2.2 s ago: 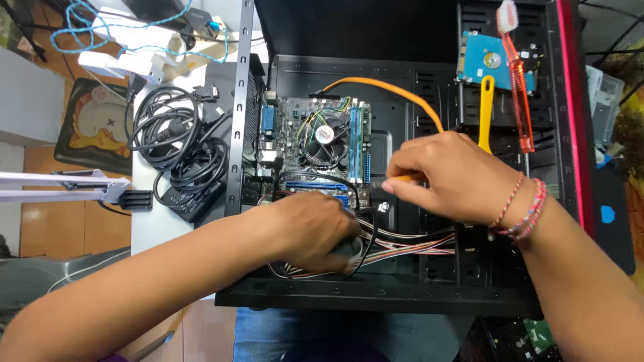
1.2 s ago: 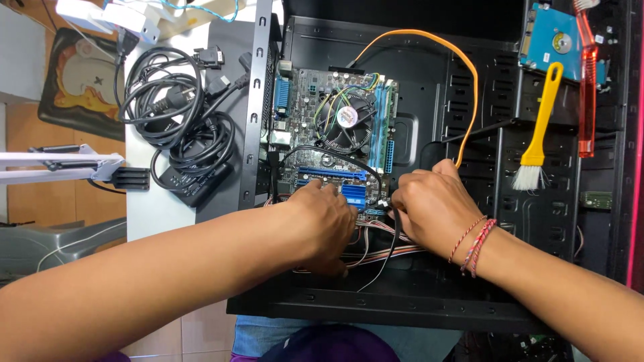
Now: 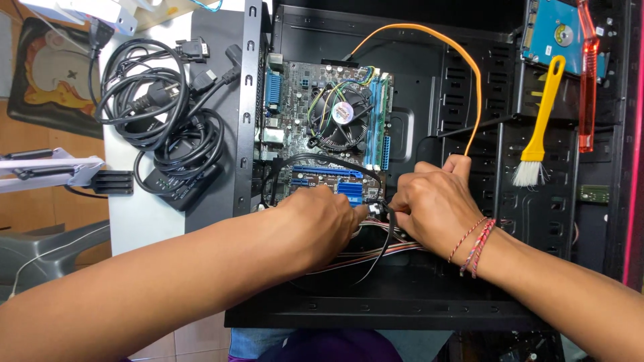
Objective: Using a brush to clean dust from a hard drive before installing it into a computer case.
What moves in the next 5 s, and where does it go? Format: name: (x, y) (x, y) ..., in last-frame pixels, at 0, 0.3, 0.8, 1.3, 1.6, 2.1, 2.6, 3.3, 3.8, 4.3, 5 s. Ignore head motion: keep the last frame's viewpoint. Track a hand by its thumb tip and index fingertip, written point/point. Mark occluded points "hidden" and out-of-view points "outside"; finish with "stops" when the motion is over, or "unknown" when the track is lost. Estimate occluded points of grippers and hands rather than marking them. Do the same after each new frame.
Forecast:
orange SATA cable: (476, 70) (485, 70) (475, 73) (482, 95) (494, 97) (491, 94) (476, 112) (458, 129) stops
black cable with white plug: (332, 159) (332, 159) (332, 159) (332, 159) (332, 159) (334, 129) (329, 104) (386, 138) (326, 130) (331, 129) (334, 143)
left hand: (338, 233)/(349, 211) (343, 244)/(346, 230) (339, 257)/(351, 223) (338, 252)/(350, 223) (343, 240)/(350, 212) (378, 261)/(374, 193) (406, 190)/(390, 162) (374, 85)/(426, 32) (395, 186)/(403, 175) (384, 215)/(387, 188) (370, 231)/(347, 221)
right hand: (398, 218)/(396, 213) (396, 222)/(398, 210) (395, 220)/(402, 215) (431, 239)/(411, 221) (436, 213)/(407, 195) (439, 216)/(417, 201) (435, 223)/(427, 216) (415, 272)/(409, 260) (424, 258)/(412, 247) (421, 251)/(406, 234) (409, 245)/(409, 231)

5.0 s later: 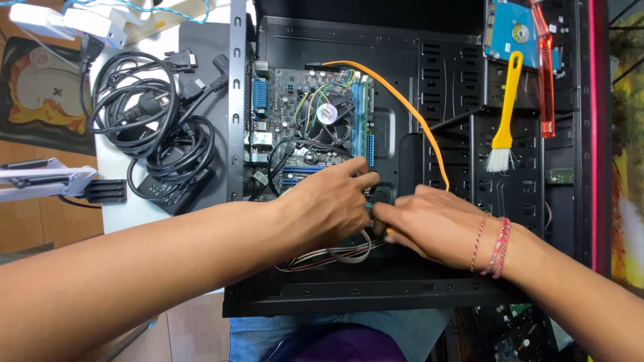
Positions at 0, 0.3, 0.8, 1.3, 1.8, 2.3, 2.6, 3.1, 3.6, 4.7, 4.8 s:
orange SATA cable: (425, 128) (428, 129) (450, 108) (445, 129) (441, 150) (436, 147) (435, 147) (437, 146) (430, 143) (452, 99) (465, 85)
black cable with white plug: (312, 144) (316, 146) (316, 148) (322, 147) (325, 147) (321, 145) (321, 145) (321, 144) (316, 147) (308, 152) (313, 153)
bundle of multicoloured ribbon wires: (347, 249) (350, 251) (352, 254) (355, 253) (360, 252) (358, 251) (359, 250) (360, 250) (357, 251) (346, 247) (346, 247)
left hand: (351, 227)/(328, 219) (346, 229)/(327, 222) (348, 243)/(328, 229) (347, 240)/(326, 226) (349, 240)/(330, 228) (348, 243)/(332, 229) (345, 242)/(332, 228) (345, 243)/(333, 228) (354, 231)/(340, 230) (371, 212)/(392, 195) (377, 222)/(400, 188)
right hand: (388, 238)/(388, 225) (386, 214)/(384, 204) (401, 217)/(382, 207) (393, 215)/(392, 213) (393, 215)/(396, 207) (394, 216)/(400, 214) (393, 216)/(398, 214) (395, 219)/(399, 218) (396, 231)/(401, 214) (407, 183)/(427, 157) (404, 178)/(432, 150)

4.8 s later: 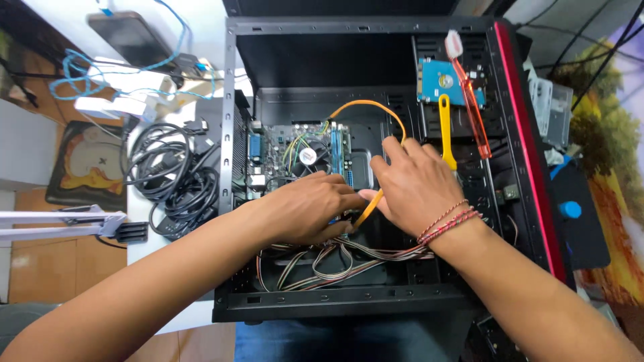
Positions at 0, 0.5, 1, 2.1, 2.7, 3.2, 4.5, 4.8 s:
orange SATA cable: (401, 125) (342, 141) (298, 203) (281, 226) (280, 224) (323, 186) stops
yellow cleaning brush: (446, 139) (446, 139) (446, 139) (446, 139) (446, 139) (431, 143) (450, 110) (436, 69)
red toothbrush: (468, 94) (468, 94) (468, 94) (468, 94) (468, 94) (445, 70) (436, 40) (456, 40)
black cable with white plug: (292, 181) (289, 217) stops
left hand: (348, 233)/(366, 205) (310, 168)/(311, 144) (290, 196)/(295, 180) (288, 228)/(279, 217) (302, 205)/(284, 211) (397, 117)/(419, 103) (421, 111)/(427, 102) (419, 84)/(416, 73)
right hand: (366, 197)/(384, 173) (335, 190)/(324, 176) (331, 207)/(306, 188) (306, 226)/(302, 212) (405, 95)/(402, 83) (440, 76)/(465, 75) (444, 35)/(449, 31) (484, 19)/(441, 59)

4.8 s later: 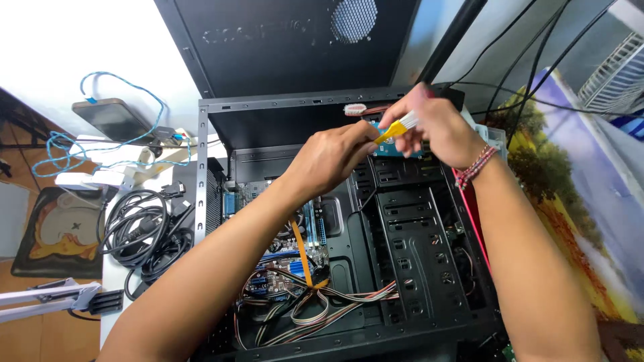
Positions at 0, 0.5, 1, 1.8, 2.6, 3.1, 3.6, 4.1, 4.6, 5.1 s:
yellow cleaning brush: (388, 133) (427, 124) (415, 130) (418, 132) (359, 167) (352, 179) (374, 145) (355, 160) (364, 182) (363, 194)
blue hard drive: (390, 144) (390, 144) (398, 143) (397, 154) (324, 187) (317, 195) (316, 194) (314, 202) stops
left hand: (375, 146)/(372, 137) (369, 147)/(354, 153) (375, 154)/(364, 161) (368, 153)/(364, 160) (316, 205)/(314, 162) (311, 177)/(318, 146) (323, 236)/(318, 151) (329, 256)/(316, 161) (330, 249)/(317, 164) (319, 233)/(317, 168)
right hand: (417, 96)/(390, 125) (407, 128)/(409, 118) (395, 167)/(399, 121) (392, 180)/(418, 151) (309, 199)/(347, 179) (308, 208)/(344, 188) (377, 155)/(366, 112) (351, 168)/(355, 149) (337, 184)/(345, 193) (332, 196)/(340, 207)

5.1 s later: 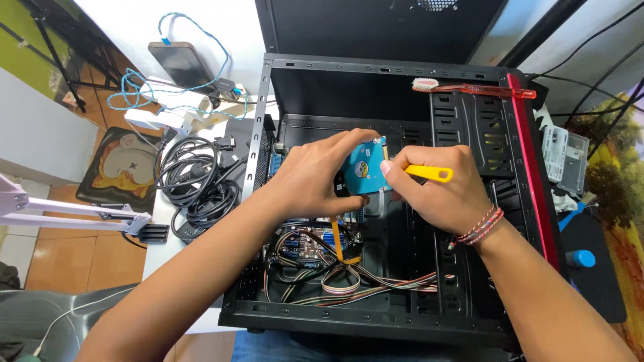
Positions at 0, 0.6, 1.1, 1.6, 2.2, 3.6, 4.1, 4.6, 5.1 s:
yellow cleaning brush: (415, 171) (461, 140) (440, 182) (446, 173) (434, 178) (440, 157) (439, 158) (450, 136) (411, 164)
blue hard drive: (362, 169) (364, 176) (355, 180) (356, 182) (357, 185) (354, 185) (355, 185) (362, 167) (369, 174)
left hand: (361, 202)/(373, 135) (356, 208)/(378, 143) (345, 213)/(372, 152) (343, 213)/(370, 153) (345, 216)/(372, 155) (344, 215)/(363, 158) (347, 216)/(363, 159) (371, 201)/(379, 137) (369, 212)/(386, 128)
right hand: (385, 166)/(389, 180) (465, 118)/(418, 124) (405, 194)/(392, 182) (411, 189)/(397, 177) (404, 201)/(394, 191) (406, 178)/(402, 162) (408, 172)/(402, 166) (430, 127)/(415, 145) (387, 164)/(397, 187)

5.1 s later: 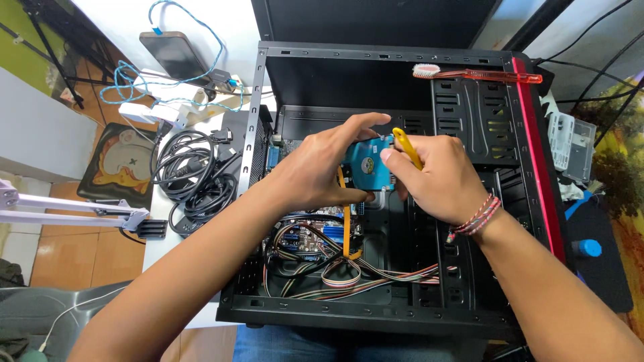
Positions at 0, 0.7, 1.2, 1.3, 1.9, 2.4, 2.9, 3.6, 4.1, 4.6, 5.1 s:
orange SATA cable: (347, 213) (332, 210) (301, 244) (296, 244) (315, 225) stops
yellow cleaning brush: (411, 153) (428, 137) (427, 137) (427, 138) (423, 143) (440, 132) (428, 142) stops
blue hard drive: (367, 165) (394, 157) (395, 156) (395, 157) (382, 164) (364, 171) (345, 169) stops
left hand: (368, 204)/(384, 116) (350, 176)/(322, 171) (325, 254)/(325, 213) (319, 257)/(324, 213) (381, 207)/(381, 125) (364, 204)/(365, 150) (349, 199)/(329, 159) (348, 199)/(340, 150) (349, 199)/(344, 145) stops
right hand: (385, 154)/(396, 178) (413, 140)/(423, 156) (411, 139)/(426, 152) (411, 140)/(425, 154) (400, 147)/(405, 159) (439, 109)/(409, 134) (408, 141)/(397, 144) (405, 140)/(398, 145) (403, 143)/(394, 150) (401, 140)/(395, 142) (401, 143)/(397, 145)

